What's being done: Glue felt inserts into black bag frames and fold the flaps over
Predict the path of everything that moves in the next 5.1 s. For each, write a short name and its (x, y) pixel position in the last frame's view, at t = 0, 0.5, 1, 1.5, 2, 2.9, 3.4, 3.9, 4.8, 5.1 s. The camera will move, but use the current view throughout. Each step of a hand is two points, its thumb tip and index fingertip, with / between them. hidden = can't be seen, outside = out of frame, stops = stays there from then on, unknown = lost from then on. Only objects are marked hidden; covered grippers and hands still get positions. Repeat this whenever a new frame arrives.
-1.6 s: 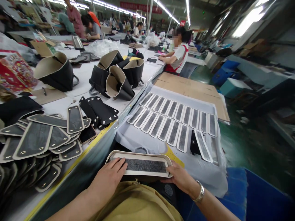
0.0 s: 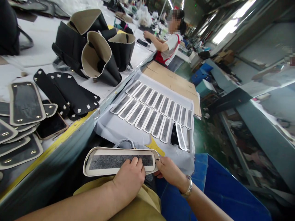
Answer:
right hand: (154, 166)/(153, 169) (152, 161)/(153, 168) (151, 168)/(150, 171) (156, 157)/(149, 166) (156, 158)/(153, 164) (158, 157)/(153, 163) (155, 165)/(154, 170) unknown

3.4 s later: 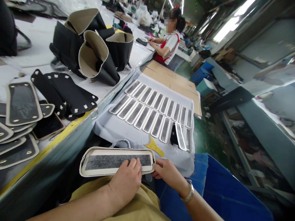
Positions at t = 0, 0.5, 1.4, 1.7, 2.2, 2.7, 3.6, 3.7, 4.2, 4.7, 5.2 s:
black bag with cream-edged grey felt insert: (118, 162) (118, 161) (118, 161) (118, 162) (118, 161) (118, 162) (118, 162) (118, 162) (117, 162) (124, 160) (125, 163)
left hand: (139, 174)/(142, 165) (139, 175)/(141, 164) (139, 174)/(141, 165) (140, 174)/(142, 165) (140, 174)/(142, 165) (141, 172)/(147, 161) (141, 170)/(145, 163) (141, 170)/(145, 163) (141, 169)/(144, 164) (142, 172)/(146, 162) (90, 161)/(79, 170)

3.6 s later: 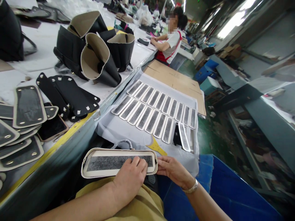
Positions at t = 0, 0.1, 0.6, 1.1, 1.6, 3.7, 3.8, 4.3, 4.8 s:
black bag with cream-edged grey felt insert: (120, 163) (120, 163) (119, 164) (126, 162) (126, 165) (129, 164) (128, 163) (129, 162) (128, 165)
left hand: (143, 172)/(146, 165) (143, 172)/(146, 165) (143, 171)/(145, 166) (144, 174)/(148, 164) (91, 163)/(80, 172) (87, 156)/(88, 165) (87, 157)/(87, 166) (93, 160)/(87, 165) (92, 160)/(87, 164)
right hand: (158, 160)/(156, 163) (158, 161)/(156, 161) (151, 160)/(153, 158) stops

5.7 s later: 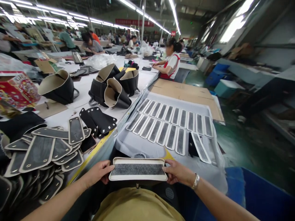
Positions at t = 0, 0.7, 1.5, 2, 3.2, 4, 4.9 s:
black bag with cream-edged grey felt insert: (138, 171) (138, 180) (137, 177) (138, 177) (140, 180) stops
left hand: (116, 165)/(108, 170) (112, 173)/(106, 177) (118, 164)/(121, 163) (120, 164)/(121, 165) (119, 168)/(121, 167) (122, 176)/(122, 170) (135, 173)/(142, 169)
right hand: (162, 167)/(160, 163) (163, 174)/(162, 168) (158, 162)/(159, 164) (160, 163)/(161, 165) (161, 166)/(160, 168) (166, 176)/(160, 170) (159, 178)/(149, 168)

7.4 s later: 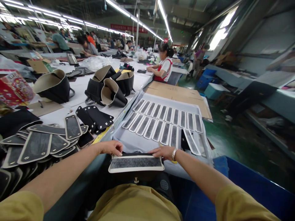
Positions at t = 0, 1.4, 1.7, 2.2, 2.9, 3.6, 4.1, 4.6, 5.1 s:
black bag with cream-edged grey felt insert: (136, 166) (134, 159) (134, 159) (134, 159) (135, 159) (135, 160) (136, 160) (135, 160) (133, 159)
left hand: (121, 156)/(121, 154) (139, 171)/(141, 162) (148, 169)/(147, 168) (149, 167)/(146, 171) (150, 164)/(149, 166) (148, 164)/(148, 165) (136, 162)/(139, 161) (134, 164)/(132, 168) (131, 163)/(130, 166)
right hand: (154, 155)/(148, 153) (159, 167)/(155, 167) (160, 169)/(157, 162) (161, 167)/(157, 168) (159, 164)/(158, 157) (154, 164)/(157, 153) (152, 163)/(152, 159) (148, 163)/(145, 183) (136, 161)/(133, 181)

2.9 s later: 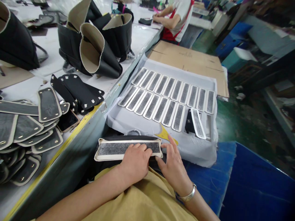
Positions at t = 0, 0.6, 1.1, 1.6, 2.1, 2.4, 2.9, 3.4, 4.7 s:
black bag with cream-edged grey felt insert: (129, 149) (130, 151) (129, 152) (128, 151) (126, 150) (126, 151) (125, 151) (127, 149) (120, 149)
left hand: (148, 157)/(147, 158) (146, 157)/(145, 158) (130, 157)/(133, 155) (127, 158)/(125, 161) (123, 156)/(122, 159) (106, 161)/(106, 158) (111, 166)/(109, 162) (112, 156)/(111, 159) (91, 159)/(91, 156)
right hand: (160, 156)/(160, 147) (152, 158)/(158, 142) (150, 157)/(151, 148) (145, 156)/(141, 178) (130, 153)/(125, 176) (127, 153)/(121, 174) (129, 159)/(125, 169) (119, 155)/(118, 169) (102, 152)/(93, 172)

